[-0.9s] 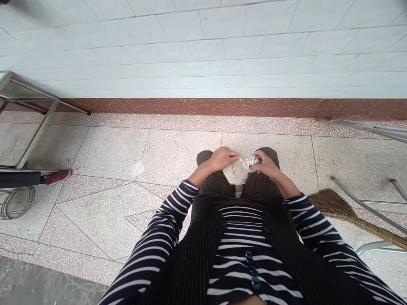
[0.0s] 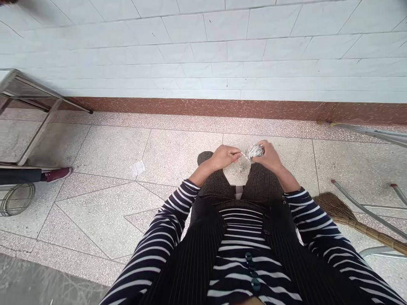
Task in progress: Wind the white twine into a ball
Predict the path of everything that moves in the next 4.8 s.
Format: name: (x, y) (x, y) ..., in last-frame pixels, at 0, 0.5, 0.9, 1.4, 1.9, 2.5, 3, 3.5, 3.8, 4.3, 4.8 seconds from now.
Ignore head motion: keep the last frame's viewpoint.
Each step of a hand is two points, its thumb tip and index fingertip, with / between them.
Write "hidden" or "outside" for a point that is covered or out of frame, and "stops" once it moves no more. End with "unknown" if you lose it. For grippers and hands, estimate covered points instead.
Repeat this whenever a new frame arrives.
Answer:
ball of white twine: (256, 152) (251, 154) (267, 143) (248, 167) (263, 149) (255, 158) (259, 147) (251, 155) (244, 172) (254, 161) (247, 164)
left hand: (241, 155)/(236, 163) (242, 164)/(241, 171) (240, 171)/(235, 178) (242, 155)/(241, 158) (246, 172)/(242, 179) (240, 160)/(240, 167) (240, 169)/(237, 176) (241, 172)/(238, 175) (239, 162)/(240, 164) (242, 171)/(243, 176) (241, 160)/(241, 165)
right hand: (253, 159)/(257, 146) (256, 164)/(253, 145) (260, 148)/(269, 137) (253, 175)/(249, 161) (257, 156)/(267, 143) (258, 168)/(255, 148) (263, 149)/(263, 145) (250, 162)/(250, 148) (249, 175)/(240, 163) (257, 171)/(256, 151) (247, 170)/(248, 157)

